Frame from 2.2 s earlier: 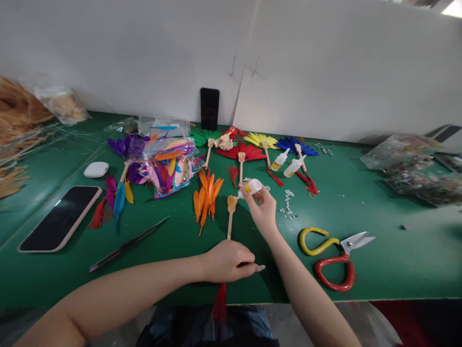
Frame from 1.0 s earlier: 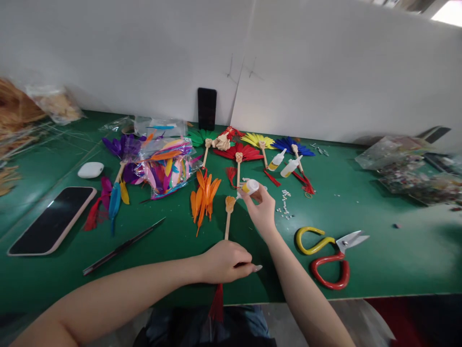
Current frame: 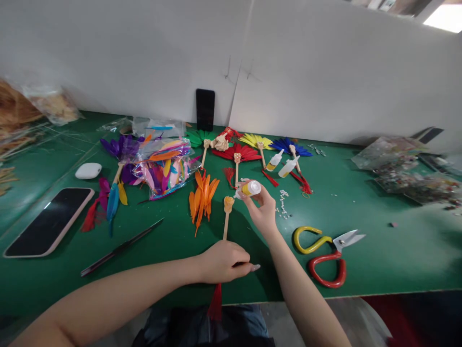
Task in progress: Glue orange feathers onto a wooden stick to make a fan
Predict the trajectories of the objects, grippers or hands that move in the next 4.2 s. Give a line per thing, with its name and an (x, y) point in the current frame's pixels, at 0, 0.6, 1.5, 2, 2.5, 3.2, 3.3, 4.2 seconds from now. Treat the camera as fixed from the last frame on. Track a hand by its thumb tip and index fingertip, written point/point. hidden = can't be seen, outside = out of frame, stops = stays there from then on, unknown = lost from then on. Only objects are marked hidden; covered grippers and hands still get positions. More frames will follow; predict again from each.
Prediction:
small white glue bottle with yellow label: (250, 189) (253, 186) (246, 191) (251, 187) (247, 190) (240, 193) (240, 191) (236, 188)
right hand: (241, 194)/(243, 184) (245, 189)/(246, 182) (238, 196)/(239, 187) (243, 190)/(244, 181) (238, 194)/(240, 185) (232, 197)/(234, 187) (231, 197)/(232, 185) (229, 192)/(231, 181)

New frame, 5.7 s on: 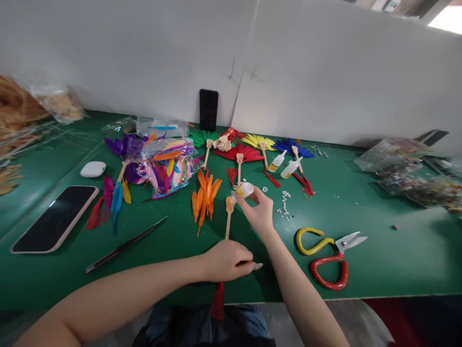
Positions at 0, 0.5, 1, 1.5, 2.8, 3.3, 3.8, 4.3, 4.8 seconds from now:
right hand: (236, 194)/(240, 185) (233, 192)/(236, 183) (232, 196)/(233, 185) (231, 198)/(232, 190) (231, 201)/(232, 193) (233, 201)/(234, 192) (232, 203)/(233, 193) (232, 203)/(231, 193) (232, 199)/(233, 189)

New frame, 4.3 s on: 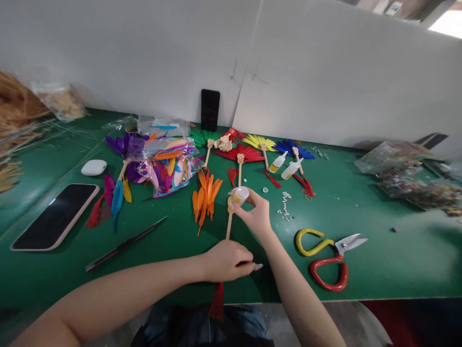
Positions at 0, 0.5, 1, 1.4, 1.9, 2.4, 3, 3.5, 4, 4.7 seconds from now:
small white glue bottle with yellow label: (240, 196) (242, 193) (247, 192) (266, 186) (271, 186) (285, 192) (259, 197) stops
bunch of orange feathers: (206, 198) (206, 198) (206, 198) (206, 198) (206, 198) (206, 198) (205, 198) (198, 201) (197, 202) (202, 199)
left hand: (257, 267)/(238, 269) (257, 267)/(238, 270) (257, 267)/(239, 272) (258, 267)/(238, 269) (250, 238)/(235, 256) (201, 212)/(199, 217) (205, 181)/(200, 184) (200, 179)/(192, 182) (188, 190)/(176, 194) (175, 196)/(173, 194)
right hand: (233, 203)/(232, 193) (233, 199)/(234, 189) (238, 195)/(240, 186) (256, 188)/(257, 179) (280, 185)/(267, 184) (285, 198)/(273, 187) (246, 203)/(253, 196) (245, 216)/(261, 190) (289, 213)/(292, 222) (211, 262)/(213, 259)

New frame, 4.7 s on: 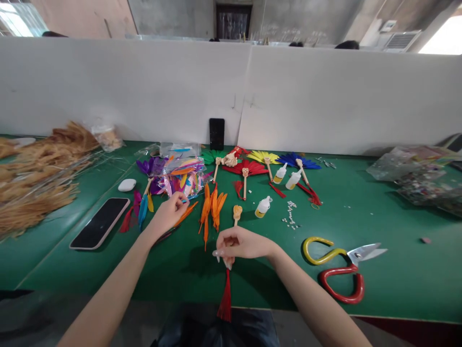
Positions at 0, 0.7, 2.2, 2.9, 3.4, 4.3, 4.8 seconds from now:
bunch of orange feathers: (212, 208) (208, 211) (199, 210) (202, 214) (202, 210) (204, 217) (204, 217)
orange feather: hidden hidden hidden hidden hidden (213, 202) (216, 192)
left hand: (189, 205)/(187, 203) (209, 203)/(208, 197) (203, 190)/(203, 196) (206, 197)/(212, 200) (203, 185)/(195, 196) (220, 208)/(218, 210) (222, 195)/(217, 199)
right hand: (216, 256)/(219, 257) (215, 278)/(216, 278) (204, 193)/(206, 202) (209, 195)/(217, 205) (212, 194)/(220, 202) (209, 197)/(220, 205) (234, 232)/(241, 244)

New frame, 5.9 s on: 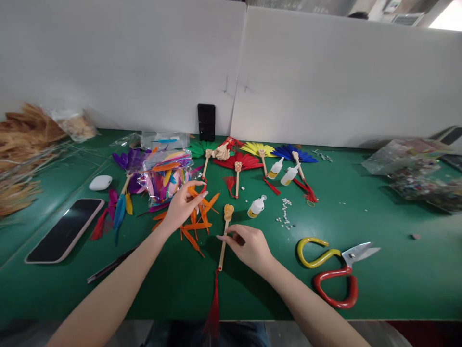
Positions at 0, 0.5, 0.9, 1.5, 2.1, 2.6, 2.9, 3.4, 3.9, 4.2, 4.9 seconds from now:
orange feather: (201, 199) (213, 203) (214, 205) (214, 205) (214, 204) (214, 205) (214, 205) (213, 203) (211, 207) stops
left hand: (209, 195)/(205, 186) (222, 200)/(213, 195) (223, 203)/(215, 197) (221, 202)/(214, 198) (220, 202)/(215, 196) (219, 202)/(215, 197) (219, 202)/(216, 197) (216, 195)/(212, 190) (196, 198)/(195, 186) (195, 211)/(195, 197) (202, 219)/(200, 217)
right hand: (221, 237)/(223, 236) (242, 222)/(234, 210) (233, 229)/(232, 210) (230, 236)/(228, 215) (224, 237)/(226, 214) (224, 237)/(225, 214) (224, 238)/(226, 214) (223, 239)/(225, 214) (223, 243)/(224, 243) (216, 256)/(215, 250) (217, 251)/(219, 256)

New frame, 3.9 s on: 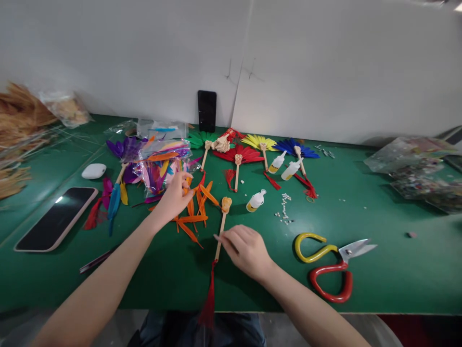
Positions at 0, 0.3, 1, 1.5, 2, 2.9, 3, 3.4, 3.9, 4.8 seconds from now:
bunch of orange feathers: (189, 212) (189, 213) (180, 209) (180, 209) (180, 214) stops
orange feather: hidden hidden hidden (185, 188) (224, 192) (213, 193) stops
left hand: (193, 190)/(192, 178) (192, 203)/(192, 189) (199, 211)/(196, 210) (184, 202)/(179, 201) (214, 218)/(214, 214) (217, 187)/(203, 194) (219, 188)/(203, 195) (217, 189)/(204, 195) (220, 190)/(205, 197) (197, 176)/(198, 176)
right hand: (220, 237)/(221, 236) (212, 249)/(211, 242) (213, 243)/(215, 249) (210, 246)/(211, 248) (211, 208)/(208, 211) (241, 217)/(239, 215) (233, 223)/(234, 212) (220, 240)/(226, 204) (220, 240)/(223, 207) unknown

